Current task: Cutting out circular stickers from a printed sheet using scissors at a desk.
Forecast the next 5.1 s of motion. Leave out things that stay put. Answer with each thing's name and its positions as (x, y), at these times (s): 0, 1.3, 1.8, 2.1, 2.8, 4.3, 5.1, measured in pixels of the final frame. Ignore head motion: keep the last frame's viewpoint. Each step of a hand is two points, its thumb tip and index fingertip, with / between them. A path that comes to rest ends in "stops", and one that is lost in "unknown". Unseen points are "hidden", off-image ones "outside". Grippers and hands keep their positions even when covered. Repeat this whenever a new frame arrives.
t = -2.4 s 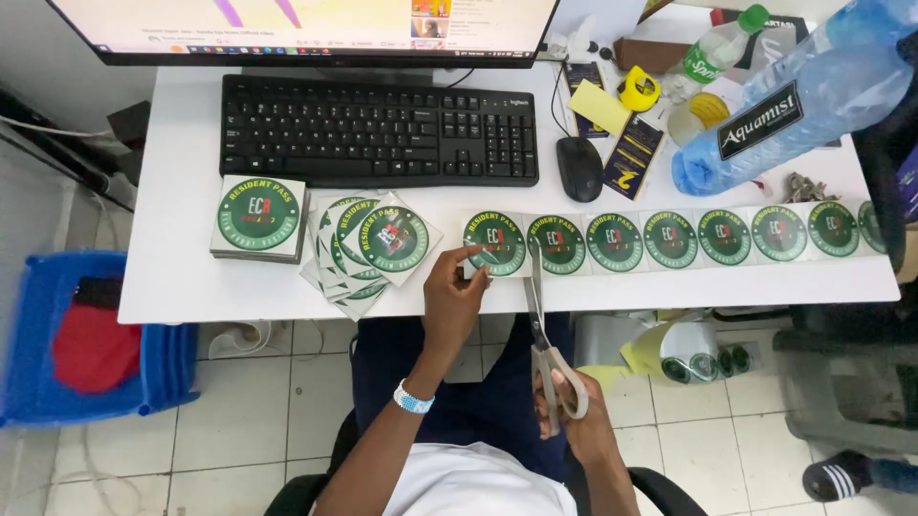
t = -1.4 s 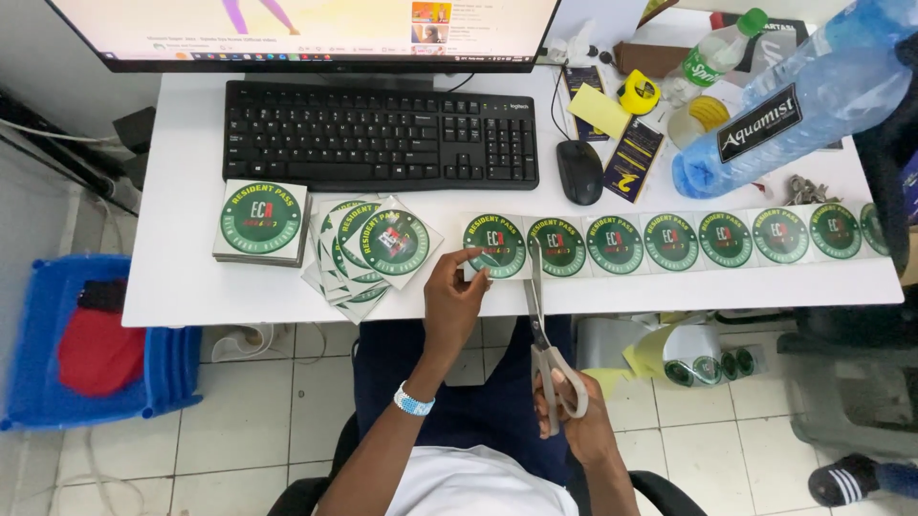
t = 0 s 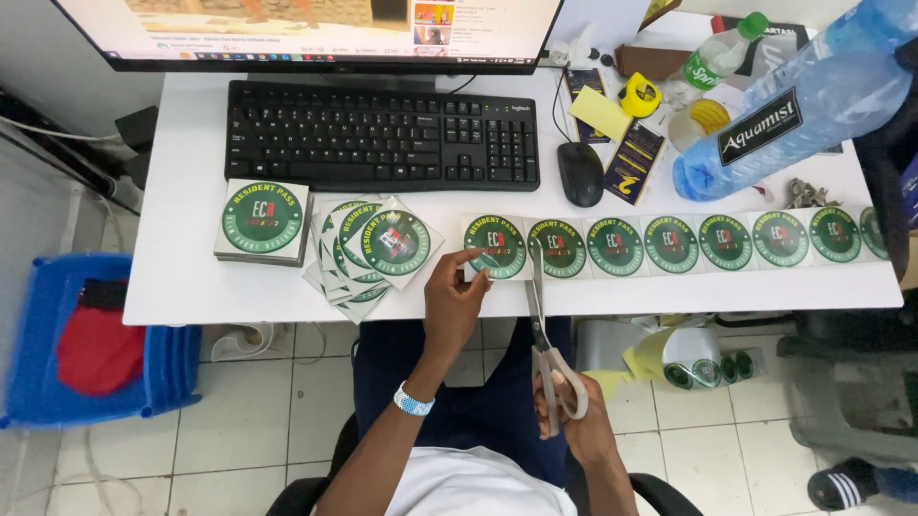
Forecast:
grey-handled scissors: (542, 345) (543, 344) (543, 343) (539, 345) (539, 354) (521, 355) (523, 355)
long strip of round green stickers: (671, 244) (672, 244) (670, 242) (667, 241) (664, 247) (653, 249) (654, 248)
green Resident Pass sticker: (495, 247) (495, 246) (494, 242) (491, 243) (487, 249) (469, 253) (470, 253)
left hand: (486, 270)/(483, 252) (485, 269)/(482, 252) (527, 272)/(515, 295) (525, 271)/(520, 277) (523, 277)/(513, 268) (505, 278)/(519, 285) (504, 279)/(511, 287)
right hand: (554, 374)/(534, 390) (554, 372)/(538, 388) (554, 373)/(536, 391) (547, 374)/(532, 391) (548, 386)/(534, 402) (533, 396)/(519, 408) (531, 398)/(521, 409)

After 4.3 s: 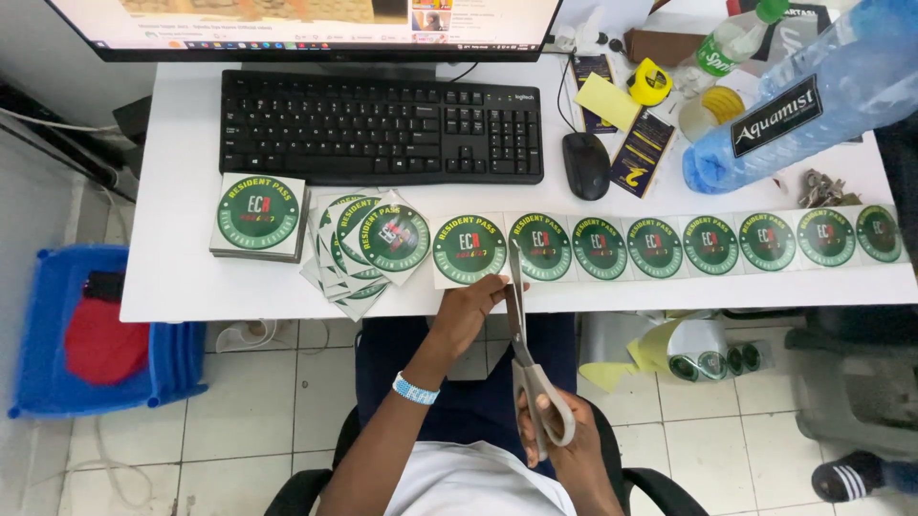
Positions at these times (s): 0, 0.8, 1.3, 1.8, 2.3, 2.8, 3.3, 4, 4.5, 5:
grey-handled scissors: (522, 354) (524, 354) (525, 356) (524, 324) (521, 322) (523, 324) (523, 323) (562, 317) (568, 382) (550, 341)
long strip of round green stickers: (660, 247) (661, 246) (661, 246) (658, 247) (656, 246) (656, 248) (656, 248) (682, 234) (690, 238) (685, 242)
green Resident Pass sticker: (469, 249) (470, 250) (470, 252) (473, 254) (471, 255) (471, 258) (471, 255) (390, 261) stops
left hand: (506, 276)/(520, 283) (504, 277)/(512, 285) (504, 276)/(498, 293) (508, 286)/(513, 301) (505, 285)/(505, 297) (507, 285)/(504, 297) (505, 286)/(516, 297) (465, 247)/(468, 222) (500, 261)/(496, 242) (497, 263)/(493, 243)
right hand: (533, 396)/(519, 407) (532, 398)/(521, 409) (533, 399)/(523, 409) (537, 356)/(518, 375) (536, 354)/(518, 371) (536, 355)/(521, 374) (534, 357)/(522, 372) (568, 356)/(556, 362) (580, 417)/(562, 434) (563, 372)/(541, 389)

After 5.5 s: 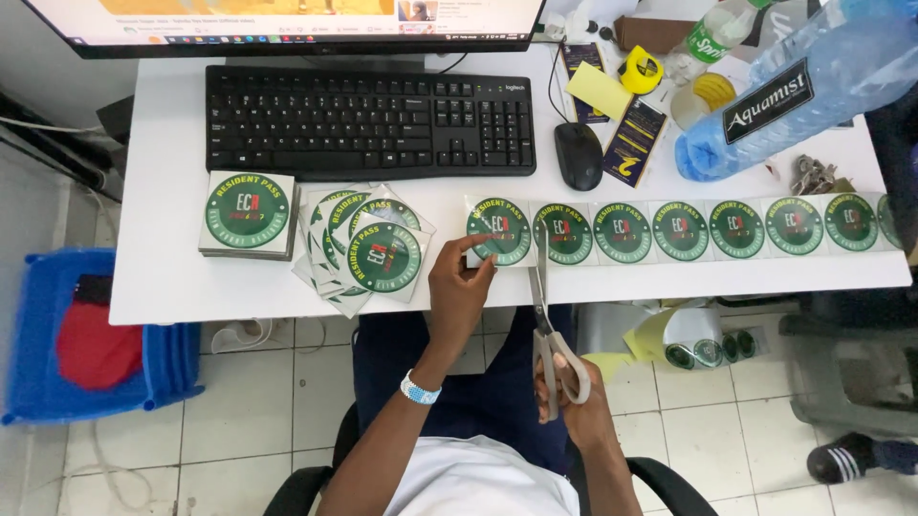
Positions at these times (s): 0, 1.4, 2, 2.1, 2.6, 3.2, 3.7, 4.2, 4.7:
grey-handled scissors: (545, 330) (542, 327) (511, 329) (508, 331) (508, 334) (511, 337) stops
long strip of round green stickers: (680, 231) (678, 231) (652, 234) stops
green Resident Pass sticker: (499, 232) (496, 231) (458, 233) stops
left hand: (493, 258)/(487, 238) (491, 256)/(468, 228) (494, 251)/(501, 252) (494, 251)/(490, 273) (493, 254)/(476, 299) (494, 256)/(505, 268) (496, 258)/(479, 285) (497, 258)/(463, 289) (497, 261)/(511, 275)
right hand: (556, 357)/(536, 376) (557, 358)/(536, 373) (524, 362)/(509, 379) (521, 362)/(504, 382) (523, 368)/(502, 385) (522, 371)/(504, 387) (525, 373)/(509, 390) (523, 376)/(511, 389) (528, 376)/(516, 391)

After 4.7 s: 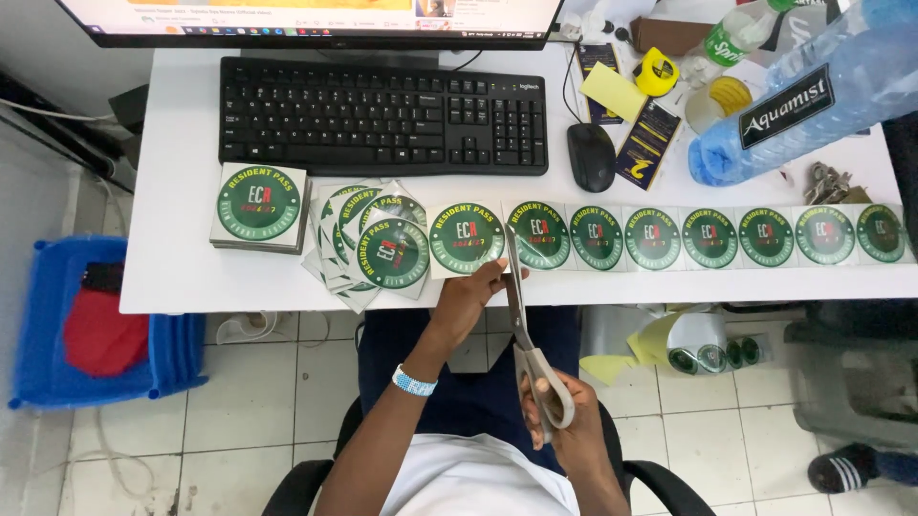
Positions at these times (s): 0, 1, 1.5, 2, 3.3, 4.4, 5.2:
grey-handled scissors: (524, 343) (521, 298) (520, 301) (522, 304) (589, 383) (562, 330) (561, 328)
long strip of round green stickers: (660, 238) (663, 239) (660, 238) (661, 239) (704, 233) stops
green Resident Pass sticker: (468, 238) (473, 238) (471, 242) (471, 241) (421, 242) stops
left hand: (506, 262)/(520, 276) (507, 266)/(474, 299) (503, 263)/(529, 273) (504, 265)/(525, 280) (522, 256)/(512, 241) stops
right hand: (534, 378)/(522, 392) (537, 330)/(511, 348) (535, 337)/(517, 353) (534, 337)/(518, 356) (607, 416)/(584, 436) (575, 362)/(553, 381) (576, 359)/(552, 377)

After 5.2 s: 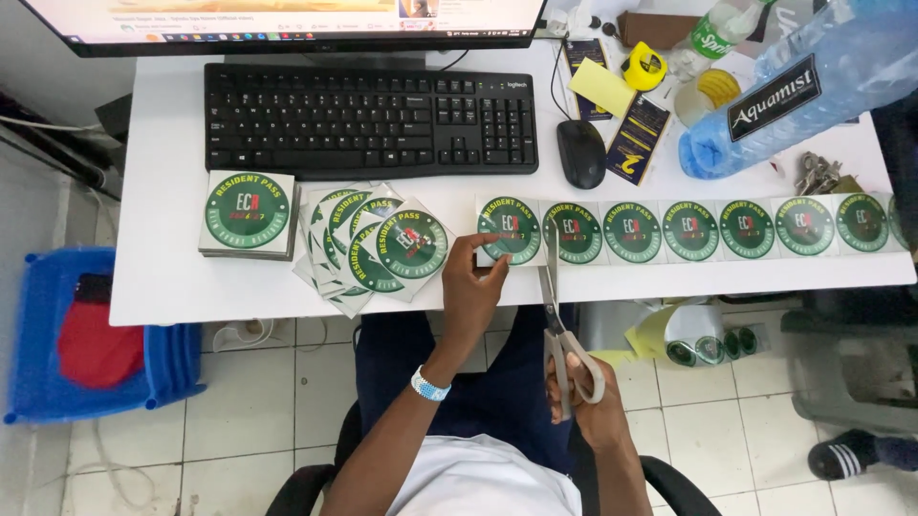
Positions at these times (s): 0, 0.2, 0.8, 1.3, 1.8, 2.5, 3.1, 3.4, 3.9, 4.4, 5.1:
grey-handled scissors: (555, 325) (556, 325) (556, 327) (545, 327) (525, 333) stops
long strip of round green stickers: (690, 229) (690, 231) (690, 231) (682, 231) (664, 236) stops
green Resident Pass sticker: (509, 231) (508, 231) (507, 231) (498, 228) (470, 233) stops
left hand: (508, 257)/(497, 237) (508, 256)/(498, 236) (506, 257)/(496, 236) (505, 253)/(462, 221) (510, 253)/(512, 255) (510, 260)/(522, 284) (507, 259)/(524, 268) stops
right hand: (571, 357)/(548, 375) (570, 355)/(548, 373) (573, 359)/(550, 375) (560, 358)/(541, 379) (542, 366)/(524, 388) (540, 370)/(519, 385) (541, 360)/(516, 372) (542, 360)/(519, 376) (541, 361)/(520, 377) (537, 364)/(519, 378) (532, 365)/(522, 378)

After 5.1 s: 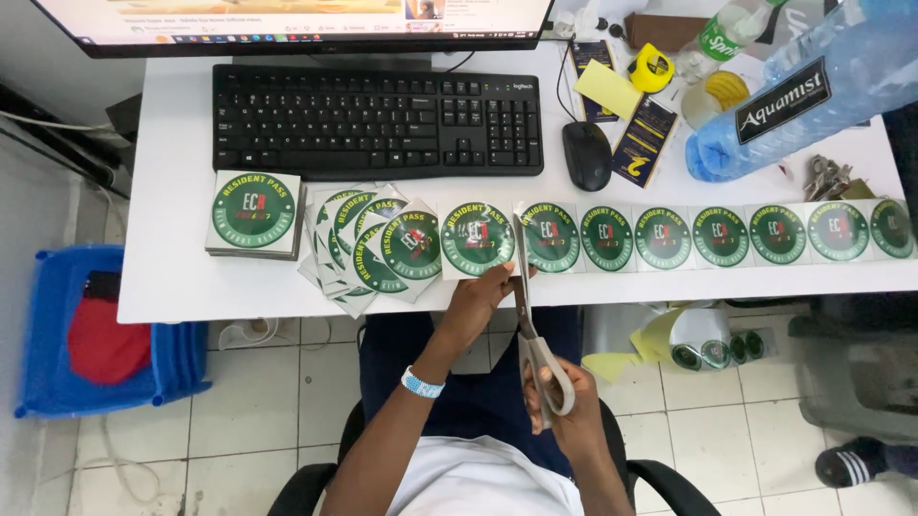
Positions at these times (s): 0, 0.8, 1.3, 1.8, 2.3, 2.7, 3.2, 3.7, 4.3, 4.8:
grey-handled scissors: (528, 330) (524, 294) (526, 295) (528, 297) (567, 304) (596, 386) (568, 328) stops
long strip of round green stickers: (668, 236) (666, 239) (667, 237) (702, 238) (713, 234) stops
green Resident Pass sticker: (476, 238) (478, 240) (478, 241) (473, 242) (429, 243) stops
left hand: (513, 265)/(532, 270) (513, 267)/(529, 292) (512, 266)/(535, 271) (510, 260)/(517, 282) (513, 259)/(517, 236) (529, 256)/(517, 235) (523, 259)/(512, 235) (522, 258)/(512, 234) (521, 258)/(511, 235) (521, 258)/(495, 223)
right hand: (535, 368)/(526, 381) (538, 323)/(515, 343) (539, 327)/(520, 344) (532, 338)/(525, 344) (579, 350)/(557, 353) (614, 423)/(590, 440) (582, 359)/(558, 375) stops

